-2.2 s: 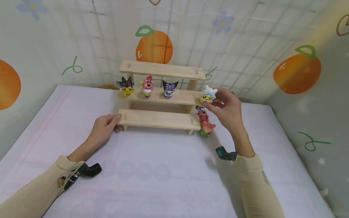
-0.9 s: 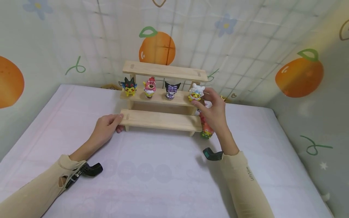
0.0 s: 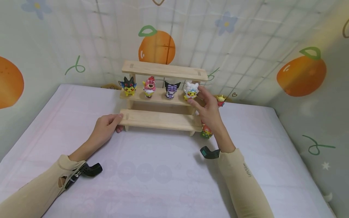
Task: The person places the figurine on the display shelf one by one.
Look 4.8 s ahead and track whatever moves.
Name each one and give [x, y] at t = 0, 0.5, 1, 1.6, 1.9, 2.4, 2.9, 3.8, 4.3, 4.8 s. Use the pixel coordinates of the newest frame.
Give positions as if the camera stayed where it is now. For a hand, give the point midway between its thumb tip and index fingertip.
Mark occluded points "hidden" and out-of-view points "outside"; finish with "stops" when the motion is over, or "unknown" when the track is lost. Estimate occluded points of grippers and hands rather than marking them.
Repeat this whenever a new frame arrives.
green alien figurine in red outfit: [220, 101] [220, 101] [220, 101] [220, 101] [220, 101] [220, 101] [220, 101] [226, 108] [230, 121] [227, 117]
right hand: [200, 94] [206, 93] [237, 90] [232, 99] [228, 102] [228, 102] [228, 103] [233, 109] [238, 121] [236, 118]

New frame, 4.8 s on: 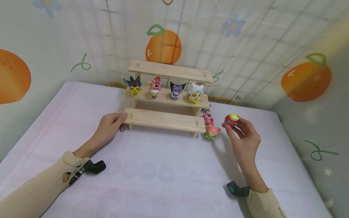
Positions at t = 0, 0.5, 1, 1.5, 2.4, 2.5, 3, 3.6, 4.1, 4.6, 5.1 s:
green alien figurine in red outfit: [232, 120] [216, 122] [206, 123] [202, 124] [181, 119] [178, 119] [169, 117] [155, 115] [142, 112] [134, 111] [130, 111]
right hand: [239, 120] [224, 123] [215, 125] [211, 125] [192, 122] [189, 121] [180, 120] [168, 118] [156, 114] [148, 112] [145, 113]

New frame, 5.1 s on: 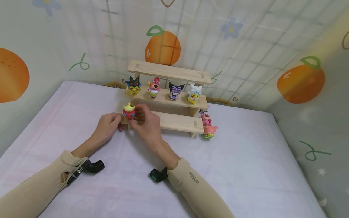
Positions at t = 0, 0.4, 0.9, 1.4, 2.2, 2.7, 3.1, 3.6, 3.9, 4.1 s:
green figurine with coral pink hood: [209, 132] [209, 132] [209, 132] [209, 132] [209, 131] [210, 132] [210, 132] [210, 131] [212, 131] [216, 128]
right hand: [144, 113] [151, 117] [173, 120] [207, 121] [219, 125] [216, 129] [216, 129] [216, 131] [218, 130] [222, 126]

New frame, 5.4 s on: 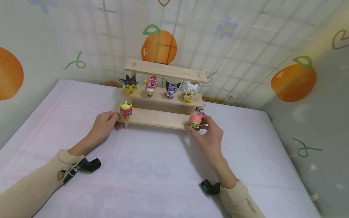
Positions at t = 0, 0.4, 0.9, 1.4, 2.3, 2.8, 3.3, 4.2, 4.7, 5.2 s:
green figurine with coral pink hood: [195, 121] [184, 119] [167, 115] [152, 112] [147, 112] stops
right hand: [203, 122] [193, 120] [176, 116] [163, 113] [157, 114] [175, 114] [206, 112] [216, 114] [212, 118] [211, 119]

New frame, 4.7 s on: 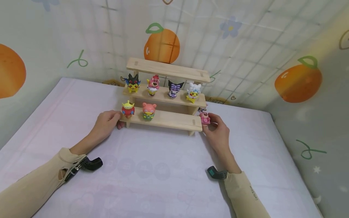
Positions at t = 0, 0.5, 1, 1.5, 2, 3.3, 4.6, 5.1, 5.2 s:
pink bear figurine on round base: [205, 119] [205, 119] [209, 119] [212, 116] [204, 119] [182, 120] [168, 117] stops
right hand: [215, 118] [213, 119] [217, 118] [220, 115] [213, 117] [193, 121] [179, 117] [205, 109] [217, 106]

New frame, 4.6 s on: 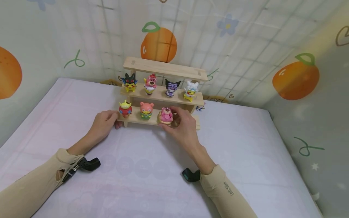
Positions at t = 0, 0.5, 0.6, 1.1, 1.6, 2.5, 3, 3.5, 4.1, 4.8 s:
small purple and black figurine: [201, 107] [201, 107] [201, 107] [201, 107] [201, 107] [201, 107] hidden hidden [204, 113] [207, 116]
right hand: [176, 116] [203, 108] [214, 104] [233, 101] [229, 109] [215, 108] [210, 104] [210, 104] [212, 113] [215, 115]

